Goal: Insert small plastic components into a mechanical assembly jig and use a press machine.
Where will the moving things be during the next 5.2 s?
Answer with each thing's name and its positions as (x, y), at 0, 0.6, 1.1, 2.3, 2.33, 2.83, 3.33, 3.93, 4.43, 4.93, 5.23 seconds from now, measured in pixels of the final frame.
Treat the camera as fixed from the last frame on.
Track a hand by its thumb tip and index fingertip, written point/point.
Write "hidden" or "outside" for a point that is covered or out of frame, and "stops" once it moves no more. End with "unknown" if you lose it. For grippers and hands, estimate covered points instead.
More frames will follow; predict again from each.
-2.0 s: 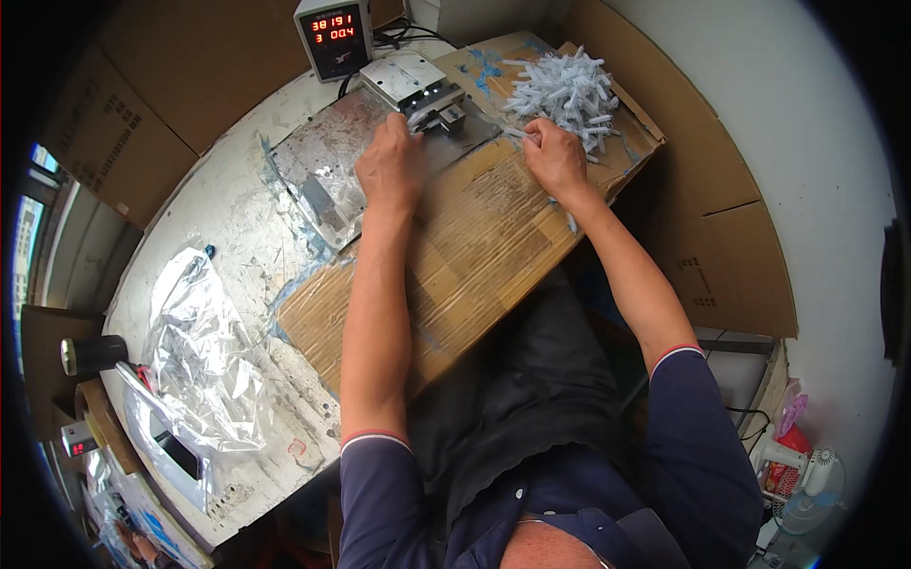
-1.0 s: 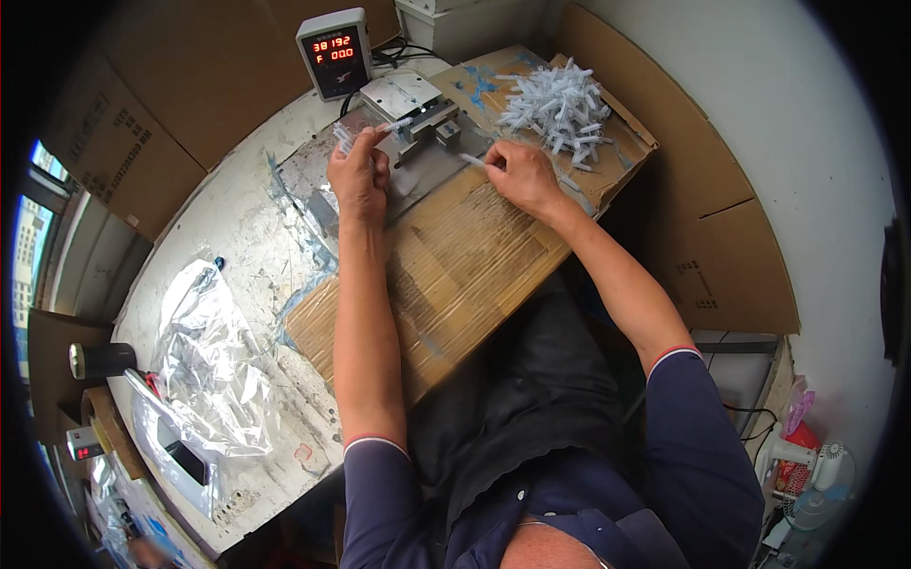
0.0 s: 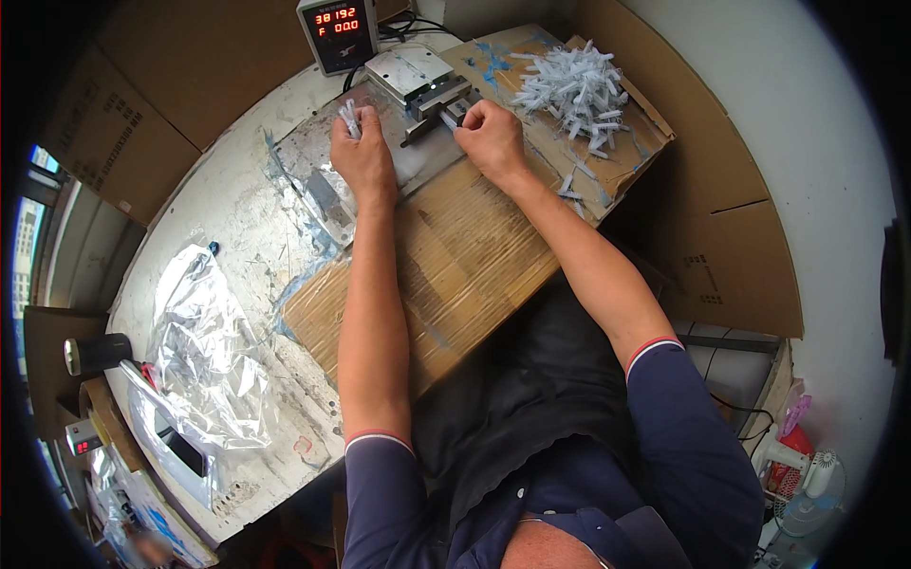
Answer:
bunch of small white plastic components: (350, 119) (422, 119) (429, 118) (357, 126) (358, 126) (349, 129) (350, 127) (358, 122) (357, 133) (359, 130) (352, 124)
small white plastic component: (448, 119) (439, 113) (439, 113) (371, 103) (373, 106) (383, 135) (384, 120) (394, 146) hidden hidden hidden
small white plastic component: (571, 195) (571, 195) (571, 195) (571, 195) (571, 195) (559, 193) (534, 173) (499, 147) (470, 150) (451, 121) (450, 120)
small white plastic component: (565, 184) (565, 182) (566, 181) (559, 181) (560, 185) (538, 179) (530, 209) stops
small white plastic component: (581, 211) (581, 211) (581, 211) (581, 211) (581, 211) (570, 216) (558, 232) stops
left hand: (368, 108)/(370, 116) (433, 130)/(410, 121) (430, 126)/(414, 120) (367, 102)/(377, 110) (366, 102)/(376, 112) (368, 111)/(366, 101) (365, 114)/(364, 98) (381, 113)/(375, 90) (330, 107)/(361, 111) (336, 106)/(364, 110) (368, 104)/(373, 118)
right hand: (461, 129)/(467, 129) (515, 139)/(527, 140) (577, 174)/(573, 168) (572, 176)/(580, 173) (570, 181)/(579, 178) (554, 173)/(556, 166) (554, 179)/(553, 174) (516, 150)/(517, 140) (496, 161)/(498, 161) (466, 135)/(471, 137) (463, 134)/(468, 137)

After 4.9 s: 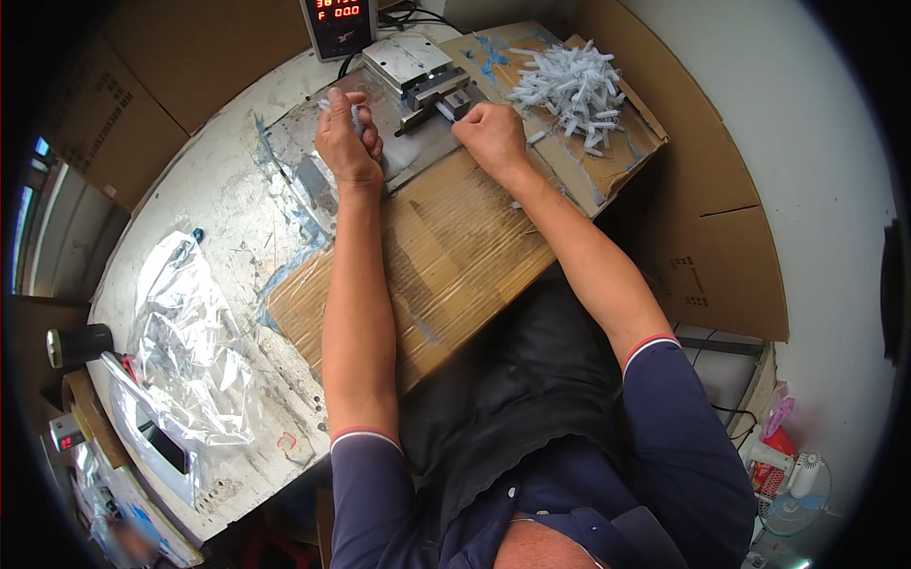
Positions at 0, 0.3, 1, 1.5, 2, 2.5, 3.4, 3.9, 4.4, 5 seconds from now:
bunch of small white plastic components: (352, 117) (345, 110) (418, 107) (425, 111) (401, 109) (340, 98) (420, 111) (422, 113) (390, 101) (347, 104)
small white plastic component: (446, 112) (445, 111) (433, 107) (433, 107) (425, 93) hidden hidden hidden hidden hidden
small white plastic component: (517, 205) (517, 205) (517, 205) (520, 192) (482, 135) (444, 113) (435, 110) (435, 110) (409, 83) (366, 82)
small white plastic component: (537, 137) (537, 137) (537, 137) (537, 137) (537, 137) (537, 137) (531, 135) (529, 134) (511, 146) (445, 112)
left hand: (330, 91)/(358, 97) (363, 90)/(366, 106) (427, 118)/(403, 103) (422, 116)/(411, 109) (409, 109)/(405, 106) (366, 84)/(370, 89) (429, 120)/(403, 108) (422, 121)/(409, 107) (391, 108)/(385, 97) (370, 98)/(371, 97)
right hand: (459, 127)/(464, 130) (457, 126)/(462, 129) (506, 131)/(512, 135) (537, 196)/(542, 191) (497, 149)/(501, 150) (453, 125)/(456, 127) (523, 127)/(527, 129) (539, 139)/(541, 132) (524, 152)/(531, 150) (455, 122)/(459, 126)

